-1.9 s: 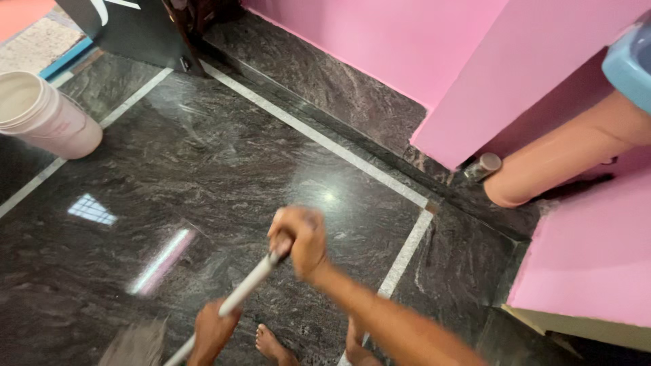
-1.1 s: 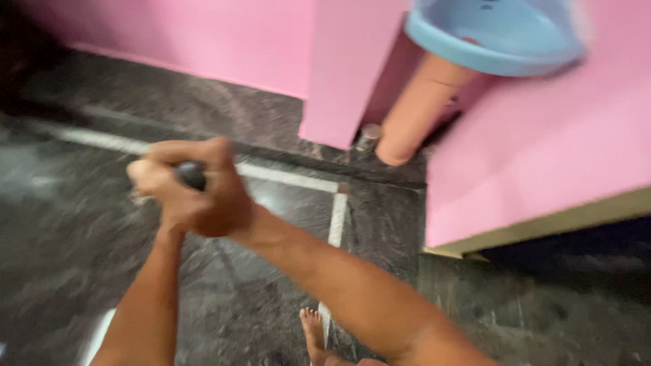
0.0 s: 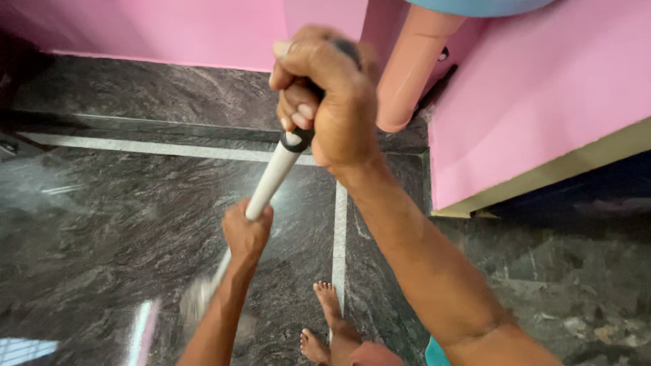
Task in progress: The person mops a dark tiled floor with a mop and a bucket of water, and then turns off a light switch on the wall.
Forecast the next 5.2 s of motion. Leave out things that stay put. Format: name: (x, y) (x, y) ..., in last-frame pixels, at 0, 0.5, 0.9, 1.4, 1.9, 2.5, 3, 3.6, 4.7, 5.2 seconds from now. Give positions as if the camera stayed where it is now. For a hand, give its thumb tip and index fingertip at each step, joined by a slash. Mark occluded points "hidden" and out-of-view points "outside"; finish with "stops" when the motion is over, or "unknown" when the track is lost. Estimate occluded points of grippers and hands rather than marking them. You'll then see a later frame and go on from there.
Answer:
string mop with white handle: (250, 213) (223, 199) (245, 285) (308, 264) (329, 173) (366, 297) (378, 206) (396, 211) (402, 202) (420, 323)
left hand: (267, 209)/(262, 208) (251, 183)/(245, 176) (265, 260)/(261, 263) (304, 235)/(299, 242) (321, 173)/(315, 174) (338, 291)/(326, 294) (350, 190)/(345, 192) (365, 201)/(356, 207) (386, 184)/(378, 182) (400, 299)/(392, 302)
right hand: (296, 58)/(290, 95) (224, 187)/(216, 199) (306, 136)/(303, 163) (409, 104)/(397, 144) (388, 156)/(376, 177) (428, 181)/(429, 204) (503, 177)/(500, 206) (577, 45)/(548, 84) (528, 189)/(505, 209) (541, 174)/(542, 195)

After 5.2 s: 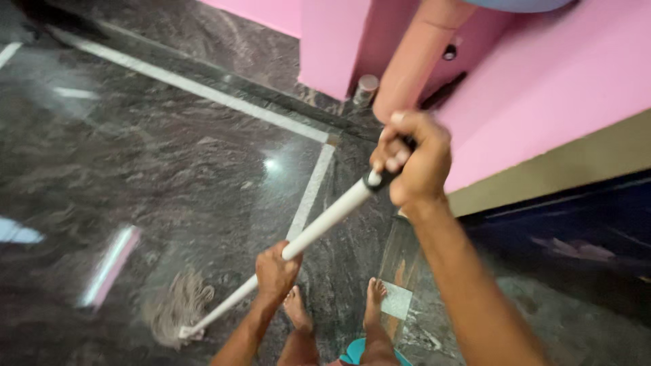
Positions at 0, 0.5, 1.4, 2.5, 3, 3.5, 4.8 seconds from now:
string mop with white handle: (285, 254) (370, 177) (347, 260) (440, 210) (427, 315) (493, 258) (560, 289)
left hand: (300, 248)/(294, 251) (363, 163)/(356, 163) (323, 251)/(320, 256) (401, 195)/(389, 197) (372, 291)/(362, 296) (433, 223)/(415, 227) (463, 248)/(452, 246)
right hand: (403, 115)/(399, 136) (571, 113)/(546, 121) (463, 152)/(458, 167) outside (571, 197)/(549, 208) outside outside

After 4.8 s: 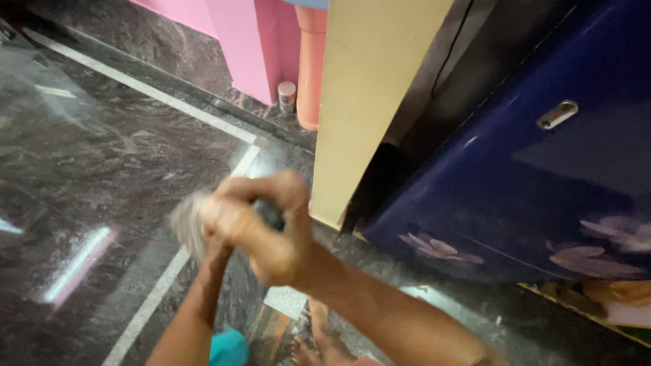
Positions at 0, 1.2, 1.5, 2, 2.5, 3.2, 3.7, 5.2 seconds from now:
string mop with white handle: (222, 219) (274, 352) (325, 270) (357, 274) outside (375, 283) (360, 236) outside
left hand: (246, 211)/(242, 210) (279, 316)/(268, 321) (322, 237)/(315, 239) (332, 242)/(330, 235) (333, 329)/(328, 328) (346, 261)/(343, 249) (354, 297)/(343, 294) outside
right hand: (219, 205)/(220, 232) (400, 330)/(382, 353) outside (513, 338)/(470, 345) (557, 306)/(531, 334) outside outside outside

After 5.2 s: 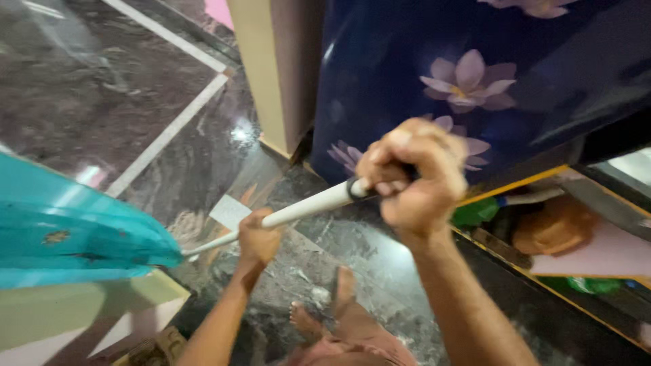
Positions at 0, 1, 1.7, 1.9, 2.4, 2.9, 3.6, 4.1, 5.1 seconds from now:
string mop with white handle: (265, 222) (356, 239) (364, 230) (369, 247) (399, 202) (391, 184) (396, 227) (417, 205) (424, 237)
left hand: (281, 225)/(279, 230) (336, 229)/(324, 227) (320, 232)/(308, 228) (323, 252)/(306, 247) (359, 201)/(352, 197) (348, 195)/(339, 189) (348, 219)/(336, 215) (370, 194)/(364, 188) (387, 216)/(377, 216)
right hand: (405, 143)/(386, 167) (547, 184)/(517, 217) (583, 147)/(532, 192) (571, 148)/(531, 133) (608, 175)/(572, 200) (567, 170)/(529, 205) (600, 252)/(584, 288) (646, 134)/(603, 154) (635, 285)/(571, 291)

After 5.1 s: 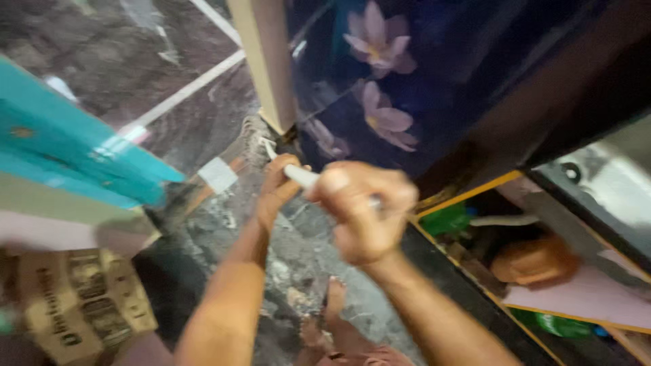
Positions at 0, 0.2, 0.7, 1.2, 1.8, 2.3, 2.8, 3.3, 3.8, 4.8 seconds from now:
string mop with white handle: (290, 171) (268, 199) (288, 251) (351, 240) (328, 287) (440, 259) (380, 322) (403, 290) (403, 352) outside
left hand: (308, 172)/(298, 171) (292, 195)/(284, 195) (303, 236)/(295, 236) (343, 222)/(333, 224) (314, 273)/(307, 274) (403, 236)/(393, 231) (341, 294)/(330, 290) (364, 261)/(355, 265) (347, 298)/(337, 298) (485, 315)/(468, 316)
right hand: (341, 175)/(317, 191) (395, 132)/(358, 161) (468, 173)/(432, 204) (442, 327)/(417, 328) (474, 343)/outside outside (569, 287)/(543, 317) (645, 329)/(601, 344) outside outside

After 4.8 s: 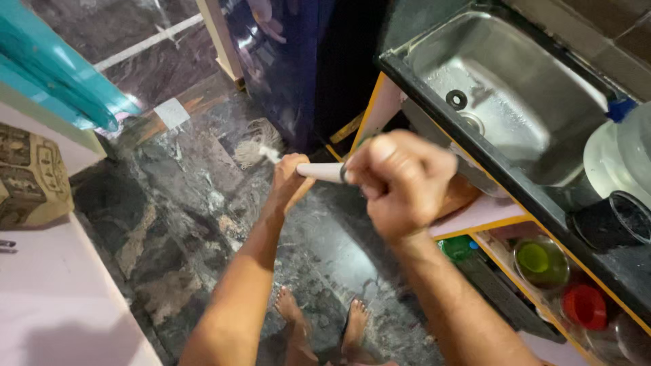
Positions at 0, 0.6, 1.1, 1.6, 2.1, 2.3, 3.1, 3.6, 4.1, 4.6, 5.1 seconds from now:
string mop with white handle: (301, 169) (281, 260) (377, 215) (335, 268) (396, 268) (377, 279) outside outside outside outside outside
left hand: (315, 169)/(305, 173) (266, 253)/(259, 253) (360, 196)/(348, 200) (318, 259)/(312, 254) (366, 240)/(358, 244) (355, 245)/(344, 247) (378, 323)/(373, 326) (446, 315)/(439, 317) outside (525, 329)/(517, 329) outside
right hand: (387, 149)/(360, 166) (377, 188)/(358, 229) (473, 279)/(446, 282) (503, 204)/(469, 232) outside/(618, 319) (619, 306)/(534, 318) outside outside outside outside outside

